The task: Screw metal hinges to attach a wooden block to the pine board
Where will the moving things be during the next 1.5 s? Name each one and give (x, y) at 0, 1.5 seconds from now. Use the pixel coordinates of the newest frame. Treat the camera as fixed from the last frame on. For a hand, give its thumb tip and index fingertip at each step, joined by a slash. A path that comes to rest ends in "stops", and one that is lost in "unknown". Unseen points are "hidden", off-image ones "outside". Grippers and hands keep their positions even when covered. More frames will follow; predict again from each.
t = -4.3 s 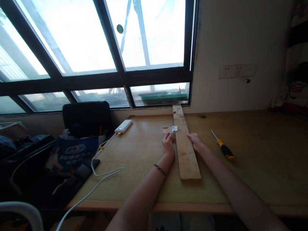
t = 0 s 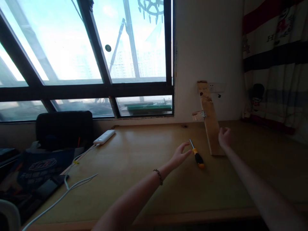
black and yellow screwdriver: (197, 155) (202, 150)
left hand: (191, 151)/(191, 145) (156, 154)/(155, 163)
right hand: (221, 128)/(221, 129) (191, 152)/(192, 152)

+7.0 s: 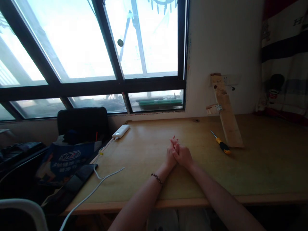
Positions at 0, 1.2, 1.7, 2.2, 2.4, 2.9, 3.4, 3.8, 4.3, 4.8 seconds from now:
long pine board with metal hinge: (227, 113) (227, 114) (216, 113) (201, 111) (188, 118) (185, 135) (185, 140) stops
small hinged wooden block: (211, 110) (212, 110) (201, 109) (185, 108) (174, 116) (169, 127) (171, 132) (171, 135) stops
left hand: (178, 144)/(179, 141) (195, 144)/(192, 155) (227, 139)/(218, 130) (208, 144)/(205, 133) (194, 152)/(192, 140) (187, 158)/(187, 149) (187, 159)/(188, 151) (188, 160)/(189, 155) (181, 150)/(180, 145) (185, 150)/(185, 147)
right hand: (173, 148)/(170, 141) (240, 133)/(237, 136) unknown

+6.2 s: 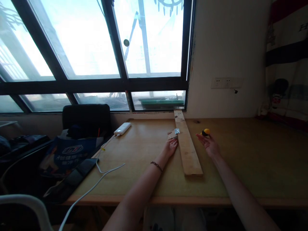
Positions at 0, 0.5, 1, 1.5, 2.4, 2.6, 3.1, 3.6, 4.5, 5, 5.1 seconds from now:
black and yellow screwdriver: (204, 133) (199, 133) (186, 114) (186, 116) (183, 115) (182, 116) (184, 116) (183, 115) (186, 115) stops
left hand: (175, 141)/(174, 138) (175, 132)/(174, 131) (176, 132)/(177, 130) (176, 132)/(177, 131) (176, 132)/(177, 131) (176, 132)/(177, 131) (177, 132)/(177, 131) (177, 132)/(177, 131) (175, 131)/(176, 130) (175, 131)/(175, 135) (175, 131)/(175, 135)
right hand: (205, 137)/(204, 133) (197, 134)/(198, 128) (183, 111)/(186, 114) (185, 114)/(187, 116) (179, 117)/(183, 115) (178, 117)/(183, 116) (180, 115)/(185, 114) (180, 115)/(186, 113) (183, 114)/(190, 110) (186, 113)/(193, 111) (186, 114)/(192, 111)

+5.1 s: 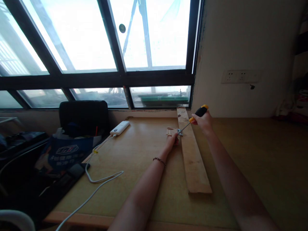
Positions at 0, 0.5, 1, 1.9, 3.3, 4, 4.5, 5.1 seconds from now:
black and yellow screwdriver: (195, 117) (195, 117) (193, 116) (193, 116) (191, 116) (212, 141) (211, 145) (211, 145)
left hand: (178, 133)/(178, 138) (178, 132)/(179, 137) (178, 133)/(179, 136) (177, 133)/(179, 137) (178, 135)/(178, 137) (178, 135)/(178, 136) (178, 135)/(178, 136) (170, 132)/(171, 134)
right hand: (192, 114)/(199, 111) (191, 114)/(199, 111) (189, 118)/(196, 111) (187, 117)/(193, 114) (187, 116)/(193, 113) (206, 136)/(211, 138) (185, 137)/(187, 124) (177, 138)/(178, 127)

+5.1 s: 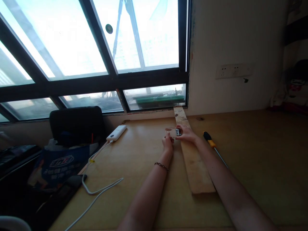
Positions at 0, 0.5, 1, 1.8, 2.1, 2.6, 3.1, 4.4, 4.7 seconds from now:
left hand: (168, 133)/(170, 134) (177, 135)/(175, 134) (177, 135)/(176, 134) (177, 135)/(177, 134) (177, 134)/(177, 133) (176, 134)/(177, 132) stops

